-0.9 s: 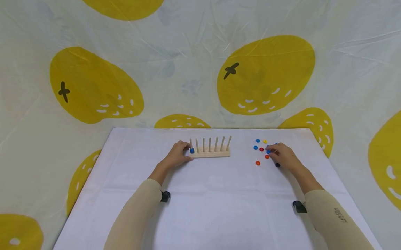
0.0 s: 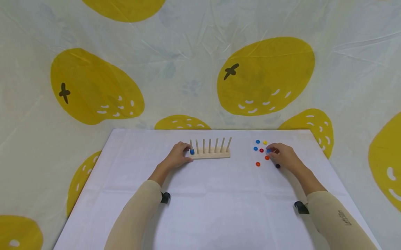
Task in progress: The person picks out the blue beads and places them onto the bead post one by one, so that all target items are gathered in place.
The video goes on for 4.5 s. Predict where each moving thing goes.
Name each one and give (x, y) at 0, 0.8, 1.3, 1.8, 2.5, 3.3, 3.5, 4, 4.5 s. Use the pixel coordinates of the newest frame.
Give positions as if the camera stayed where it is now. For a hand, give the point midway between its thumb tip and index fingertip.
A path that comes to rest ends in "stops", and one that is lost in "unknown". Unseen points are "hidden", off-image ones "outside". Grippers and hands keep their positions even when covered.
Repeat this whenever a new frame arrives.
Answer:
blue ring bead: (268, 151) (255, 142) (239, 138) (217, 136) (199, 136) (190, 139) (190, 139) (191, 140) (192, 150)
right hand: (272, 152) (259, 145) (243, 139) (220, 138) (203, 137) (193, 140) stops

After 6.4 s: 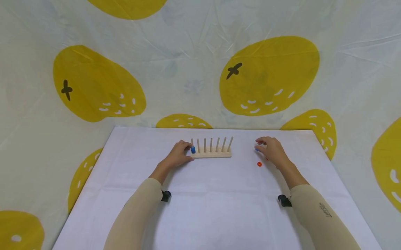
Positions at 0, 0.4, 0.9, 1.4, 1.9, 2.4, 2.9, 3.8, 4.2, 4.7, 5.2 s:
blue ring bead: (257, 148) (257, 148) (257, 148) (256, 147) (254, 143) (246, 137) (232, 130) (200, 135) (194, 138) (192, 138) (191, 139)
right hand: (261, 145) (261, 149) (261, 150) (261, 148) (258, 144) (250, 138) (235, 131) (203, 137) (197, 138) (194, 140) (195, 141)

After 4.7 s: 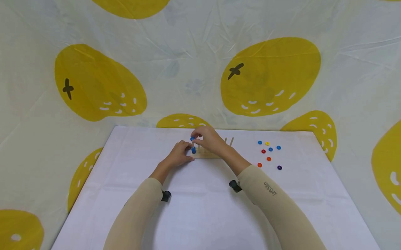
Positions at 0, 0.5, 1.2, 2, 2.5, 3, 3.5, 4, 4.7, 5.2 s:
blue ring bead: (192, 138) (192, 139) (193, 147) stops
right hand: (195, 140) (196, 141) (196, 139) (211, 137) (235, 131) (262, 133) (281, 141) (284, 145) (283, 150) (283, 151)

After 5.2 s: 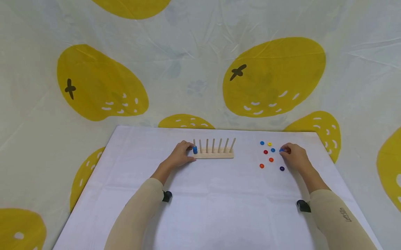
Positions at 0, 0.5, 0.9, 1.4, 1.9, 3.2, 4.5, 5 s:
blue ring bead: (282, 149) (282, 147) (279, 143) (264, 140) (246, 137) (201, 137) (194, 139) (195, 146)
right hand: (286, 152) (286, 148) (283, 145) (268, 142) (251, 139) (204, 138) (197, 140) (199, 139)

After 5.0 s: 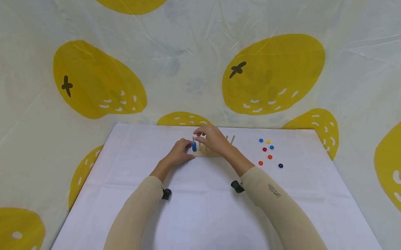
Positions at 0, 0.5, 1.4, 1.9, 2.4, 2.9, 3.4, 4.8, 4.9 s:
blue ring bead: (272, 148) (272, 148) (272, 148) (272, 148) (272, 148) (272, 147) (273, 146) (248, 140) (244, 139)
right hand: (198, 137) (212, 135) (259, 141) (273, 146) (276, 148) (276, 149) (276, 149) (251, 142) (247, 141)

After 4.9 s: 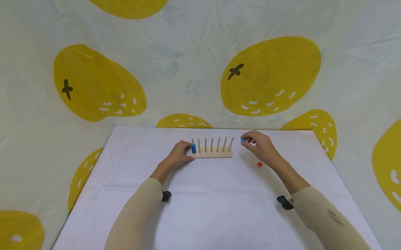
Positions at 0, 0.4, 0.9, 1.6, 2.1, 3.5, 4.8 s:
blue ring bead: (242, 140) (227, 135) (211, 133) (196, 135) (193, 138) (193, 144) (193, 144)
right hand: (246, 142) (229, 137) (214, 134) (199, 137) (196, 139) (213, 140) (264, 138)

